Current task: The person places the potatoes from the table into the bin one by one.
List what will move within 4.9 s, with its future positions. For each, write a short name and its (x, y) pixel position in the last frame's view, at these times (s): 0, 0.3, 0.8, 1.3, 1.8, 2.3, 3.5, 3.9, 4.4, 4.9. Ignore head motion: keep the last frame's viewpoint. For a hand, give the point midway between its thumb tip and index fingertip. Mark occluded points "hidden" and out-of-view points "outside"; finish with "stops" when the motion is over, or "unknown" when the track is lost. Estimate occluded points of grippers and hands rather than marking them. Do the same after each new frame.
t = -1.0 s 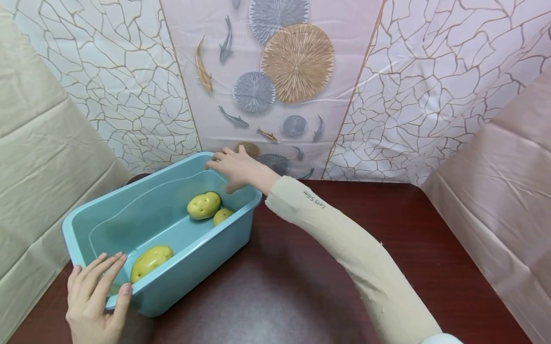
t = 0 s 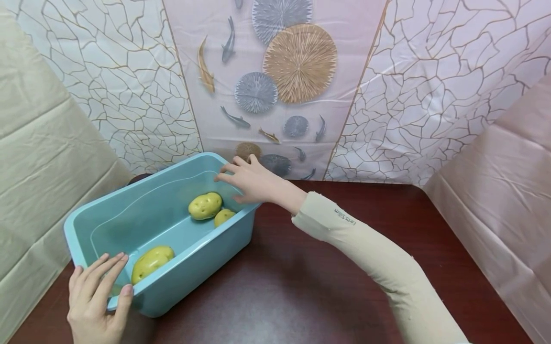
right hand: (230, 190) (233, 195) (237, 203) (243, 211) (253, 219) (264, 226) (293, 239) (300, 241) (311, 241) (322, 235)

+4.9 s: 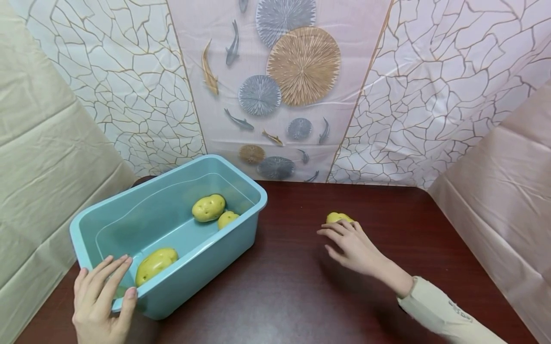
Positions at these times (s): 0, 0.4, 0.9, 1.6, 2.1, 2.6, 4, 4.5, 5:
right hand: (326, 238) (333, 234) (337, 231) (340, 227) (337, 225) (333, 224) stops

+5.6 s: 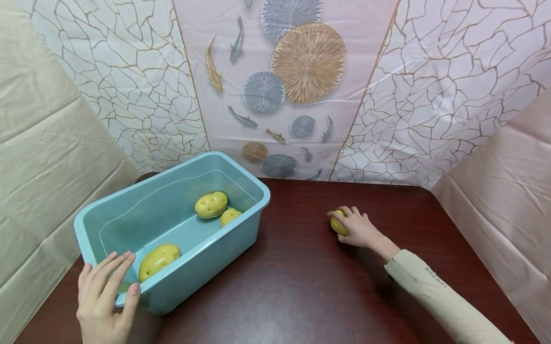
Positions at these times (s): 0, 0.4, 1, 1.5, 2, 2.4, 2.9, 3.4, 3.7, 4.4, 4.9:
yellow potato: (343, 223) (343, 221) (342, 217) (336, 213) (331, 207) (328, 203) (320, 196) (309, 192) (299, 189) (276, 186) (260, 185)
right hand: (337, 223) (336, 222) (334, 219) (330, 216) (325, 209) (321, 207) (314, 201) (302, 195) (293, 193) (270, 191) (254, 190)

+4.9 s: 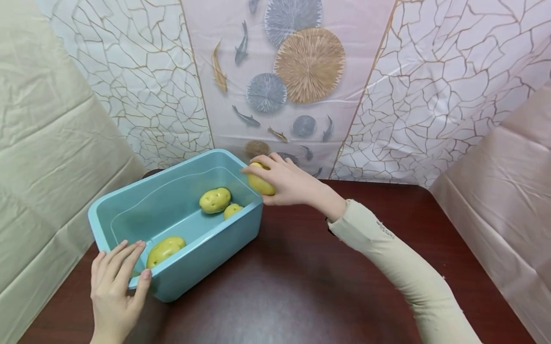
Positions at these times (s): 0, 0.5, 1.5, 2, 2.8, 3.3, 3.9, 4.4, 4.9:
yellow potato: (263, 180) (242, 181) (211, 185) (204, 187) (191, 189) (186, 192) (181, 199) (179, 205) (181, 209)
right hand: (257, 185) (238, 187) (208, 192) (201, 196) (191, 198) (187, 200) (183, 208) (181, 215) (181, 218)

